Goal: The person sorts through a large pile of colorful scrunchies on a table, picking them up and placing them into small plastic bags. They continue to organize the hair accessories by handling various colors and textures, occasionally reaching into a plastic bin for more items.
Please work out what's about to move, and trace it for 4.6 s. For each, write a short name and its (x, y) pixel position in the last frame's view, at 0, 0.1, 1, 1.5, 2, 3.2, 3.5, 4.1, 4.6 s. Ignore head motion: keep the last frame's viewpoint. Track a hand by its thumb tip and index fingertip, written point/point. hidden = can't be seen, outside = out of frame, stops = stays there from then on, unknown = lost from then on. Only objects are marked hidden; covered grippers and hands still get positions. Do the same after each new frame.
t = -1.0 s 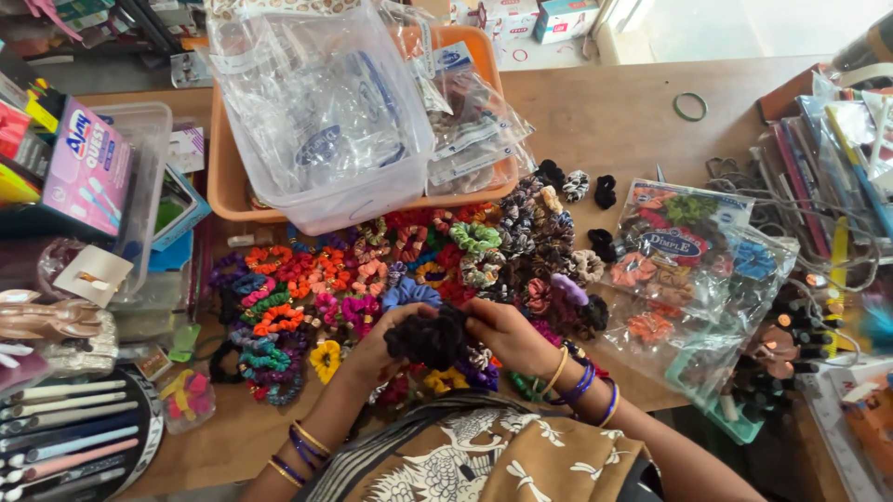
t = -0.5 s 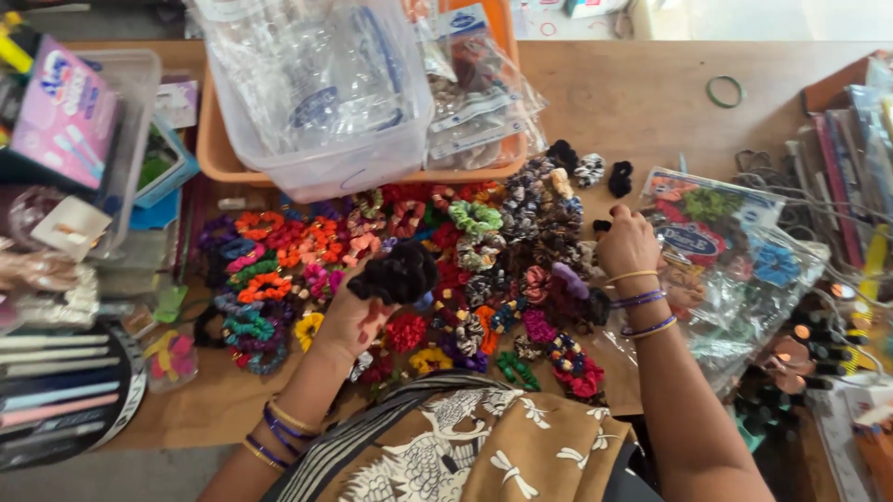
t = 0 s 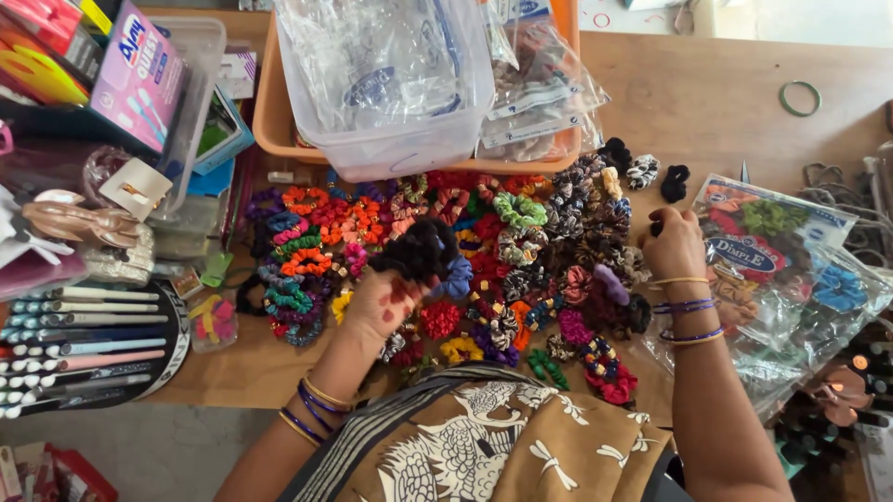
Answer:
bunch of black scrunchies: (417, 251) (378, 229) (440, 288) (414, 277) (414, 283) (439, 301) (432, 293) (443, 312) (479, 289)
black scrunchie: (614, 153) (614, 153) (614, 153) (627, 172) (558, 233) (505, 291) (593, 247) (559, 257) hidden
black-and-white patterned scrunchie: (642, 172) (642, 172) hidden hidden (547, 274) hidden hidden hidden hidden
left hand: (403, 268)/(410, 259) (374, 246)/(376, 238) (428, 287)/(437, 265) (397, 276)/(407, 256) (399, 286)/(406, 265) (428, 297)/(440, 276) (428, 296)/(427, 261) (438, 320)/(440, 274) (478, 297)/(468, 259)
right hand: (645, 237)/(656, 217) (650, 243)/(659, 222) (623, 187)/(622, 180) (626, 178)/(642, 170) (575, 235)/(570, 218) (490, 289)/(492, 273) (556, 246)/(579, 233) (563, 260)/(573, 231) (461, 334)/(468, 264)

